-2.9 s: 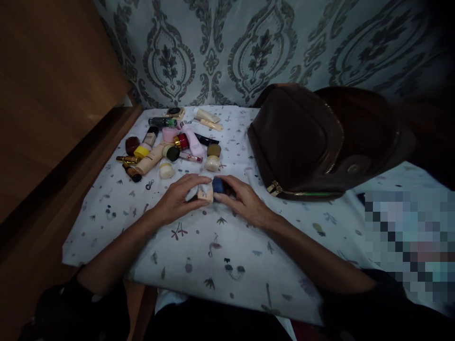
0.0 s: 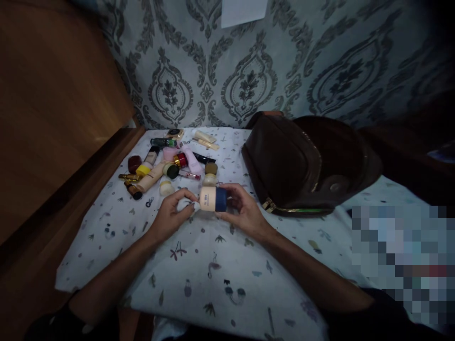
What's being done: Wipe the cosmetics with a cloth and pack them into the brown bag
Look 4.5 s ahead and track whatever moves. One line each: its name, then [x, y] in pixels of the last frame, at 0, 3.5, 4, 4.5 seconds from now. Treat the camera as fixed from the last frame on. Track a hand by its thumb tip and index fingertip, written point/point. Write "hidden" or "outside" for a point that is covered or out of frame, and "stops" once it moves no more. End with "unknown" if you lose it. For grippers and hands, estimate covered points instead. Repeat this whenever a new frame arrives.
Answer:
beige foundation bottle with blue cap: [213, 199] hidden [307, 120] [307, 120]
right hand: [213, 213]/[218, 189] [301, 117]/[298, 114] unknown

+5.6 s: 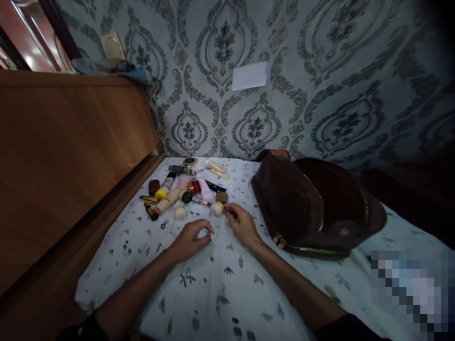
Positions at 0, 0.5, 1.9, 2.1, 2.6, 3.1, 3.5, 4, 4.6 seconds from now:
white wiping cloth: [205, 234] [205, 233] [195, 209] [177, 168] [182, 172] [189, 176] [195, 181] [209, 227] [217, 224]
round clear and pink powder jar: hidden hidden hidden hidden hidden hidden [205, 182] [221, 233] [223, 235]
left hand: [208, 237]/[212, 236] [208, 237]/[212, 236] [198, 210]/[204, 208] [181, 168]/[182, 166] [180, 158]/[177, 155] unknown
right hand: [229, 214]/[221, 207] [228, 214]/[221, 208] [228, 213]/[222, 208] [229, 213]/[222, 208] [231, 213]/[222, 208] [230, 211]/[222, 208] [223, 212]/[223, 198] [220, 246]/[220, 215] [220, 244]/[216, 226]

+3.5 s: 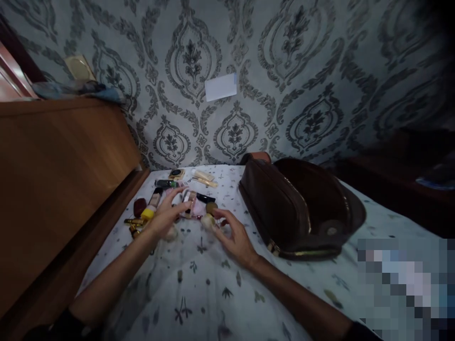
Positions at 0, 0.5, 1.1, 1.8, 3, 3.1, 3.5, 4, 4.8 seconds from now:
white wiping cloth: [178, 199] [198, 248] [206, 244] [195, 248] [207, 255] stops
round clear and pink powder jar: [188, 199] [212, 254] [214, 256] [211, 252] [222, 260] [223, 260] [223, 260] [224, 260] [226, 257]
left hand: [190, 201]/[187, 188] [202, 250]/[203, 236] [203, 266]/[214, 246] [197, 258]/[199, 237] [203, 266]/[211, 245] [203, 268]/[213, 247] [203, 269]/[212, 246] [203, 267]/[210, 244] [201, 271]/[212, 247]
right hand: [212, 228]/[210, 212] [212, 269]/[208, 233] [212, 266]/[206, 245] [213, 266]/[208, 240] [214, 263]/[214, 248] [214, 264]/[213, 247] [214, 263]/[213, 247] [215, 263]/[213, 247] [220, 259]/[217, 245]

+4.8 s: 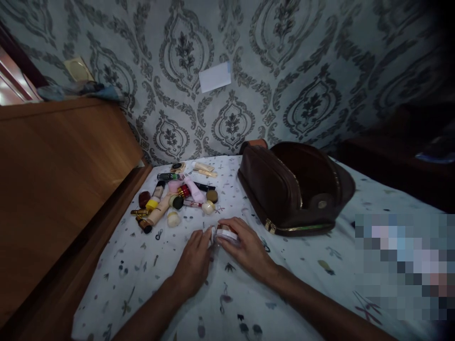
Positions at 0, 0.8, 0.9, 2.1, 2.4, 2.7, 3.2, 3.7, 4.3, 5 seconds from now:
white wiping cloth: [212, 236] [213, 236] [215, 233] [209, 227] [204, 229] [205, 226] [208, 225] [203, 227] stops
round clear and pink powder jar: [226, 234] [229, 237] [228, 234] [224, 230] [222, 228] [220, 228] [221, 232] [218, 229] [217, 226] [214, 225]
left hand: [204, 250]/[213, 227] [208, 248]/[213, 227] [209, 248]/[214, 227] [225, 244]/[212, 211] [218, 237]/[209, 210] [212, 231]/[210, 214] [226, 249]/[213, 213] [218, 237]/[211, 212] [217, 238]/[209, 210] [215, 234]/[209, 209]
right hand: [220, 236]/[217, 224] [223, 237]/[219, 220] [225, 233]/[220, 219] [233, 221]/[220, 220] [227, 225]/[219, 223] [223, 230]/[216, 219] [223, 231]/[219, 226] [222, 228]/[214, 223] [217, 250]/[215, 218] [217, 237]/[215, 218]

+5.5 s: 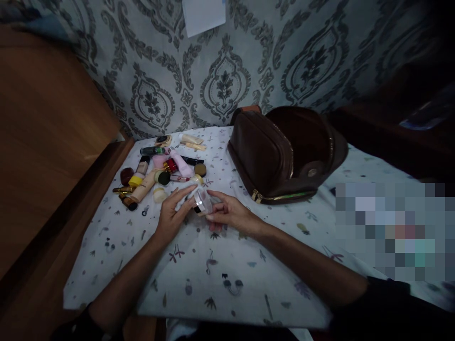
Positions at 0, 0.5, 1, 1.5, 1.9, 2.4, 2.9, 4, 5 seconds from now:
white wiping cloth: [187, 200] [187, 200] [191, 202] [207, 197] [205, 198] [196, 197] [196, 209] [191, 190] [203, 194]
round clear and pink powder jar: [203, 200] [201, 200] [205, 202] [214, 196] [214, 195] [211, 195] [215, 196] [207, 201] [213, 200]
left hand: [194, 199]/[197, 187] [204, 210]/[196, 183] [202, 207]/[202, 190] [204, 213]/[216, 200] [202, 214]/[215, 199] [196, 206]/[200, 192] [200, 210]/[204, 200] [194, 204]/[200, 188] [200, 216]/[217, 206]
right hand: [204, 218]/[204, 189] [205, 216]/[202, 200] [205, 218]/[202, 189] [213, 202]/[208, 191] [217, 196]/[207, 197] [216, 201]/[208, 189] [208, 212]/[212, 186] [214, 196]/[214, 197] [215, 193]/[212, 197]

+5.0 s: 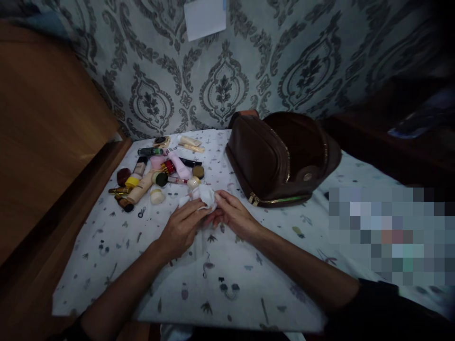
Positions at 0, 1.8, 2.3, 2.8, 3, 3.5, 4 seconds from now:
white wiping cloth: [200, 196] hidden hidden [195, 209] [196, 211] [193, 213] [197, 215]
round clear and pink powder jar: [210, 202] [210, 200] [210, 222] [227, 212] [296, 138] hidden hidden
right hand: [213, 195]/[210, 199] [215, 210]/[211, 194] [203, 229]/[201, 207] [225, 208]/[217, 186] [300, 135]/[292, 114] [283, 129]/[275, 123] [266, 143]/[267, 136]

